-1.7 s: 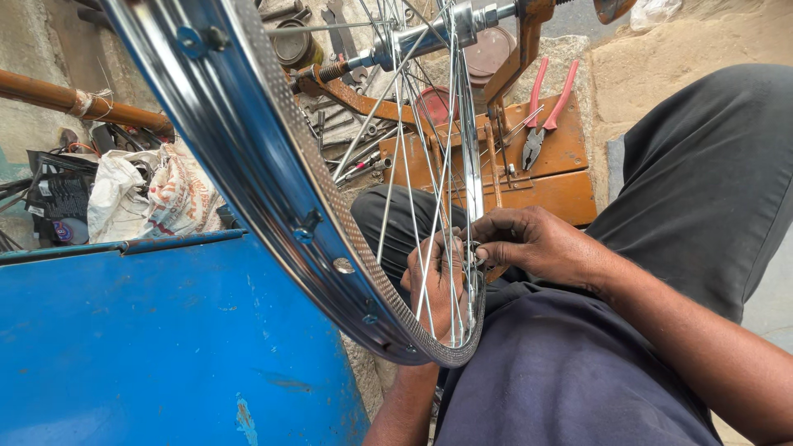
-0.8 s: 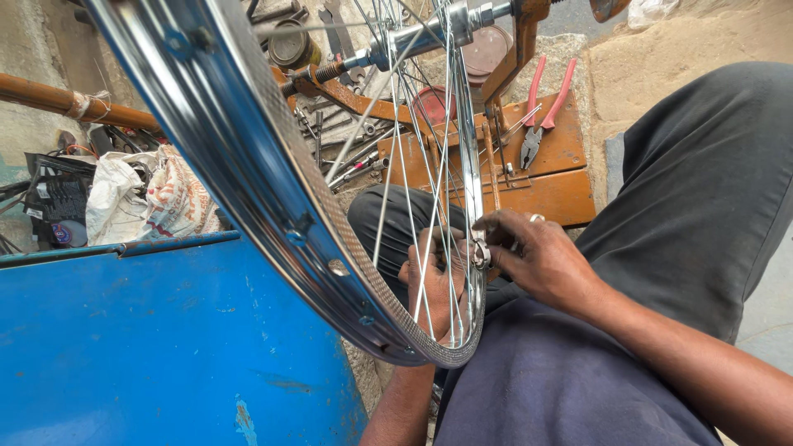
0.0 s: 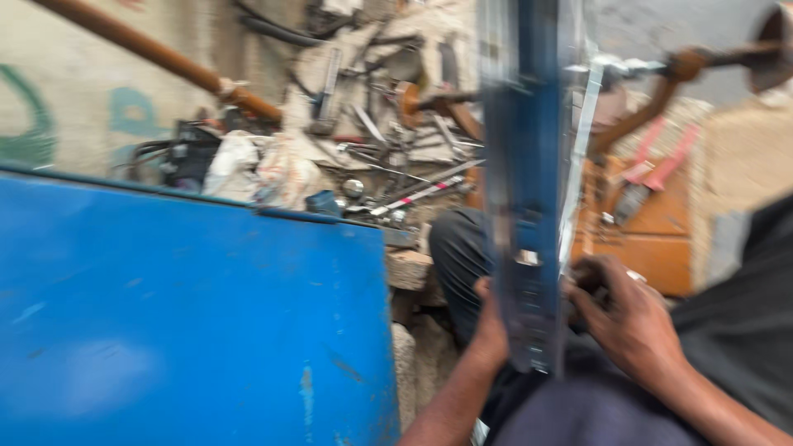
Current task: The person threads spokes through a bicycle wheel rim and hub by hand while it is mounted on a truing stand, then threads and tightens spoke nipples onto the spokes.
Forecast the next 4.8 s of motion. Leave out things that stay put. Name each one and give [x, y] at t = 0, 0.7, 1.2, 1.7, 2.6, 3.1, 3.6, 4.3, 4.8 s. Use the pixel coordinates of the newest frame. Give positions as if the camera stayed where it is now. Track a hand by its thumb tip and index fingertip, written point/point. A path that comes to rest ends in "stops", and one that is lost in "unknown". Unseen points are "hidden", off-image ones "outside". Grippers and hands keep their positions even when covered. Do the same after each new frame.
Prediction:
chrome spoked bicycle wheel: [551, 84] [589, 87] [595, 98] [556, 84] [567, 82] [579, 82] [580, 80] [568, 78] [562, 82]
left hand: [555, 298]/[543, 275] [576, 290]/[559, 279] [581, 302]/[558, 284] [546, 285]/[538, 278] [557, 275]/[556, 285] [570, 279]/[556, 280] [573, 281]/[557, 277] [558, 279]/[553, 286] [561, 289]/[542, 285]
right hand: [576, 293]/[586, 272] [595, 321]/[607, 302] [597, 322]/[603, 297] [579, 304]/[577, 265] [592, 313]/[585, 271] [586, 305]/[580, 271] [581, 307]/[576, 273] [581, 311]/[582, 285] [582, 310]/[575, 281]

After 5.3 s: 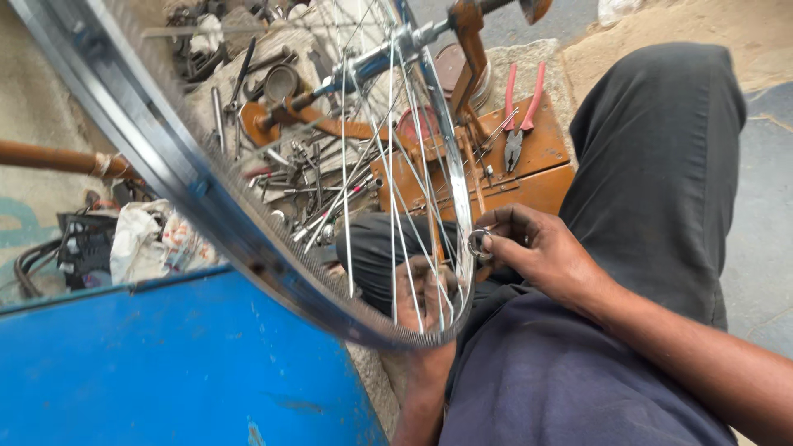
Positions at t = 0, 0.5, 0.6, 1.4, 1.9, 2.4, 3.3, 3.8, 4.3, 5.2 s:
chrome spoked bicycle wheel: [375, 59] [388, 58] [389, 58] [382, 68] [379, 67] [379, 65] [383, 65] [377, 64] [389, 67] [390, 67]
ring-shaped metal spoke wrench: [480, 243] [465, 250] [464, 250] [461, 263] [459, 261] [458, 260] [462, 259] [461, 247] [464, 260] [464, 261]
left hand: [435, 275]/[434, 263] [437, 245]/[453, 245] [437, 242]/[457, 246] [442, 242]/[437, 247] [438, 239]/[444, 253] [440, 239]/[438, 249] [443, 242]/[440, 253] [438, 245]/[435, 241] [441, 251]/[445, 254] [441, 250]/[445, 255]
right hand: [486, 240]/[478, 229] [469, 247]/[460, 239] [467, 248]/[459, 239] [463, 266]/[456, 238] [466, 259]/[458, 229] [467, 259]/[457, 233] [473, 255]/[461, 236] [464, 252]/[455, 233] [468, 258]/[459, 246] [467, 257]/[464, 247]

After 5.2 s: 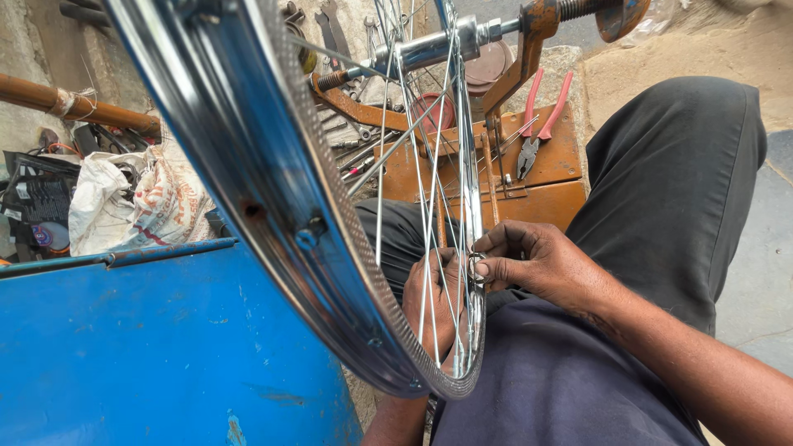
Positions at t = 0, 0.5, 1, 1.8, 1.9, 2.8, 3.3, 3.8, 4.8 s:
left hand: [456, 256]/[455, 259] [455, 256]/[453, 259] [453, 255]/[457, 260] [461, 254]/[453, 256] [461, 258]/[453, 256] [462, 250]/[449, 253] [463, 252]/[455, 253] [467, 251]/[452, 250] [473, 250]/[456, 254]
right hand: [482, 265]/[477, 254] [482, 265]/[476, 253] [484, 264]/[470, 252] [489, 271]/[476, 237] [495, 271]/[475, 241] [490, 273]/[475, 240] [490, 268]/[477, 234] [491, 266]/[476, 233] [490, 264]/[484, 249]

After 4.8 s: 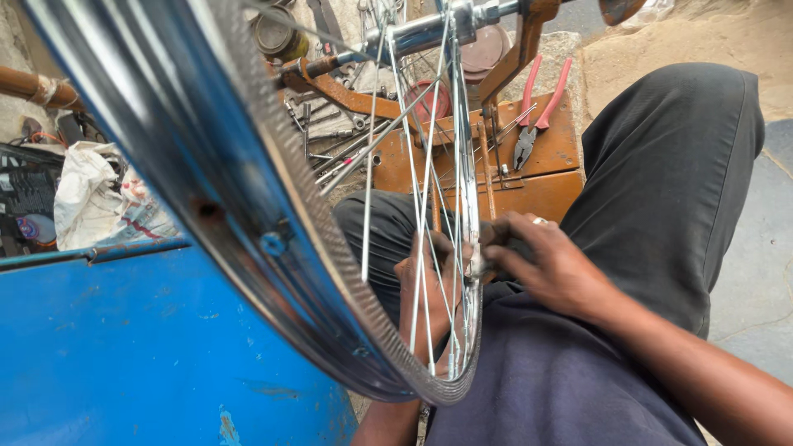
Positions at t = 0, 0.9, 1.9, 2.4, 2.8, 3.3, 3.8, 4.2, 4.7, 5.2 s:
ring-shaped metal spoke wrench: [475, 260] [479, 271] [475, 254] [474, 256] [477, 263] [467, 255] [495, 249] [512, 221] stops
left hand: [471, 244]/[453, 247] [466, 245]/[446, 241] [465, 267]/[457, 236] [467, 251]/[450, 237] [464, 255]/[447, 248] [464, 254]/[444, 249] [455, 268]/[444, 240] [479, 254]/[465, 241] [478, 263]/[459, 250] [473, 265]/[460, 250]
right hand: [488, 258]/[481, 243] [490, 271]/[486, 255] [483, 257]/[469, 232] [489, 261]/[474, 229] [485, 263]/[476, 230] [481, 269]/[474, 233] [494, 245]/[486, 227] [535, 232]/[516, 200] [535, 232]/[515, 208] [528, 229]/[511, 210]

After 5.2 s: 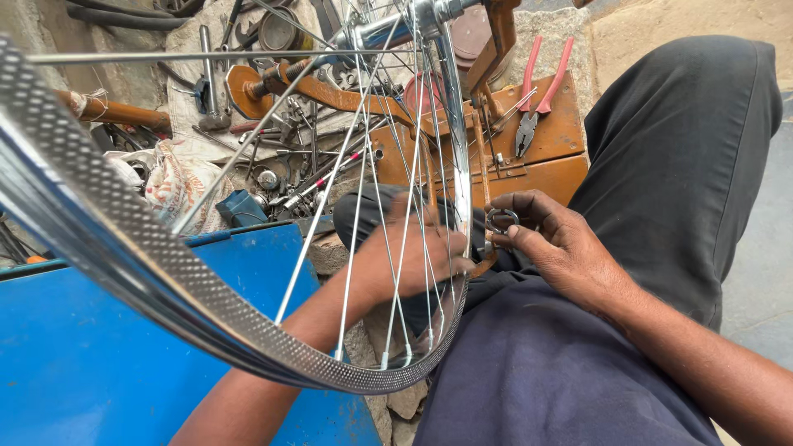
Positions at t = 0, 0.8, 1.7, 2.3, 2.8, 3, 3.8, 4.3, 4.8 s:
chrome spoked bicycle wheel: [387, 30] [388, 32] [384, 35] [387, 43] [388, 45] [384, 39] [412, 19] stops
ring-shaped metal spoke wrench: [501, 222] [493, 229] [481, 234] [479, 239] [477, 233] [482, 231] hidden hidden hidden
left hand: [459, 263]/[449, 248] [465, 272]/[455, 258] [420, 231]/[423, 223] [455, 273]/[441, 250] [457, 269]/[454, 240] [457, 278]/[457, 241] [458, 263]/[451, 239] [461, 261]/[455, 236] [445, 243]/[448, 233]
right hand: [512, 227]/[497, 208] [508, 234]/[495, 213] [494, 240]/[482, 220] [491, 241]/[482, 225] [493, 236]/[483, 220] [494, 232]/[485, 216] [502, 233]/[501, 224] [497, 234]/[497, 226] [493, 236]/[493, 223]

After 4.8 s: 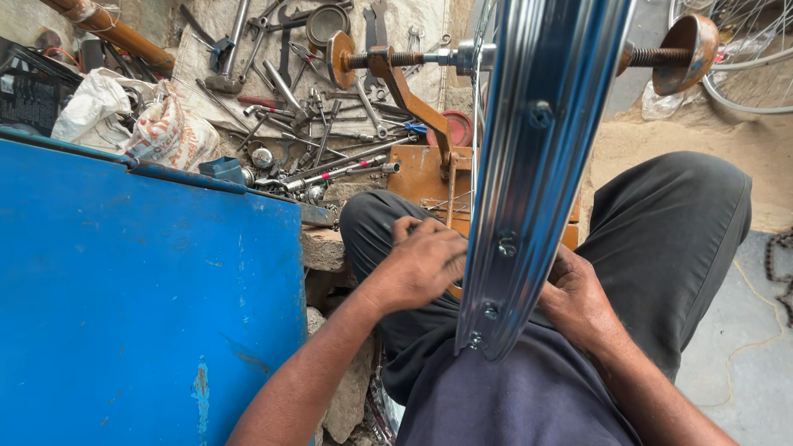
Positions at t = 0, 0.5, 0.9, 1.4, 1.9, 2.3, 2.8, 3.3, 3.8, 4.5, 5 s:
chrome spoked bicycle wheel: [514, 57] [508, 57] [499, 61] [504, 66] [508, 65] [508, 63] [506, 62] [507, 60] [510, 60] [487, 61] [483, 60]
left hand: [469, 267]/[470, 259] [464, 267]/[467, 262] [482, 285]/[484, 243] [476, 291]/[475, 264] [478, 285]/[468, 271] [478, 291]/[475, 261] [480, 292]/[479, 262] [479, 291]/[477, 264] [477, 287]/[471, 267] [464, 309]/[469, 263] [464, 287]/[459, 280]
right hand: [517, 274]/[513, 262] [513, 266]/[506, 248] [508, 263]/[502, 248] [509, 259]/[501, 246] [511, 260]/[505, 241] [512, 260]/[504, 246] [512, 261]/[506, 251] [512, 261]/[507, 252] [514, 261]/[508, 250] [514, 269]/[507, 251] [514, 268]/[508, 252]

